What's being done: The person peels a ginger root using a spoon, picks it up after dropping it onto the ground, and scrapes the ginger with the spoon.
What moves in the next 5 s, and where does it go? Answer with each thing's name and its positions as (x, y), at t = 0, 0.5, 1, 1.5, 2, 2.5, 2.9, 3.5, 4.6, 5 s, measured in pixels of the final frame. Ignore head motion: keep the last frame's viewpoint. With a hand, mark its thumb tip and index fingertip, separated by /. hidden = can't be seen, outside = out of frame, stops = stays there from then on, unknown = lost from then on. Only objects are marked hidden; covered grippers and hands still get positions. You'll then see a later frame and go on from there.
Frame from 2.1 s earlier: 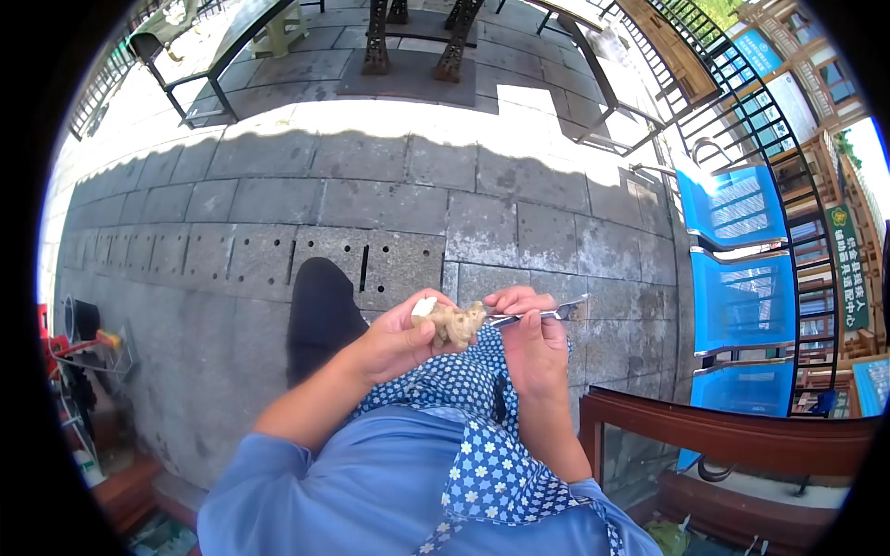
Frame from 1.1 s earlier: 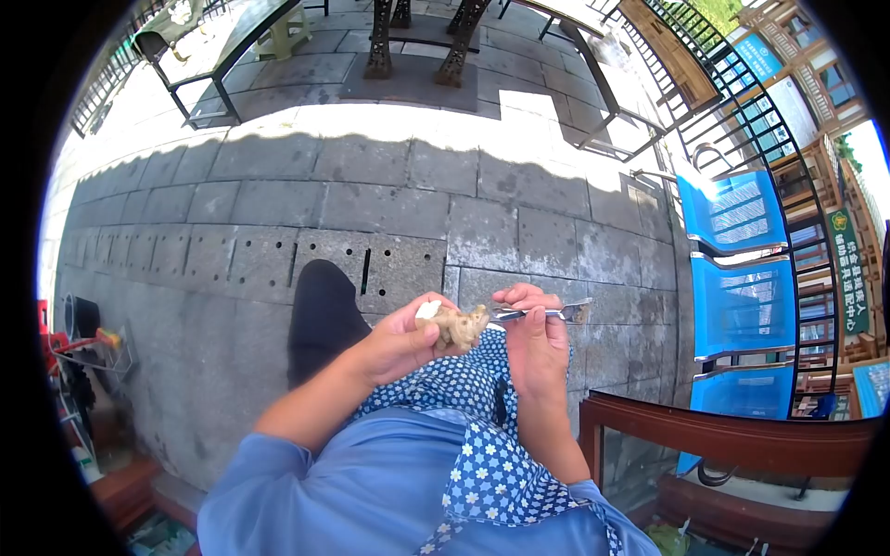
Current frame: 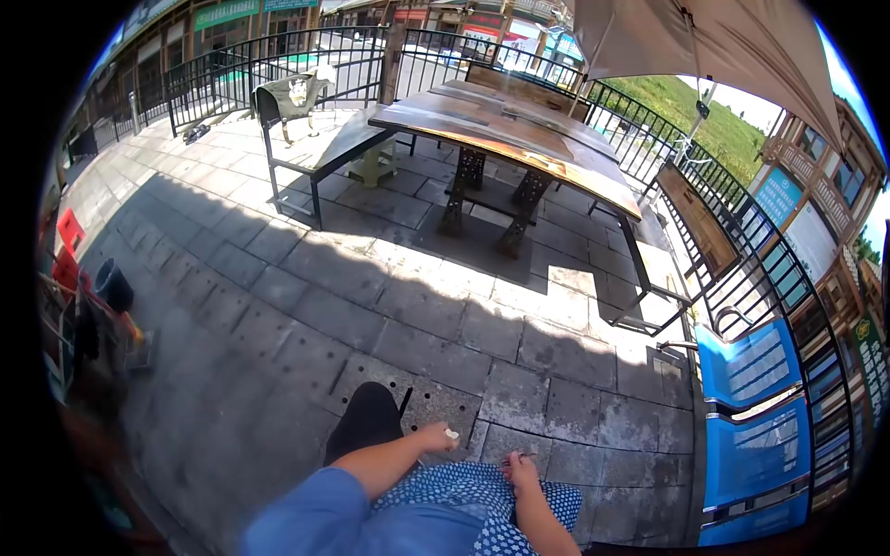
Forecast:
left hand: (458, 442)/(447, 436) (457, 450)/(446, 437) (445, 454)/(440, 437) stops

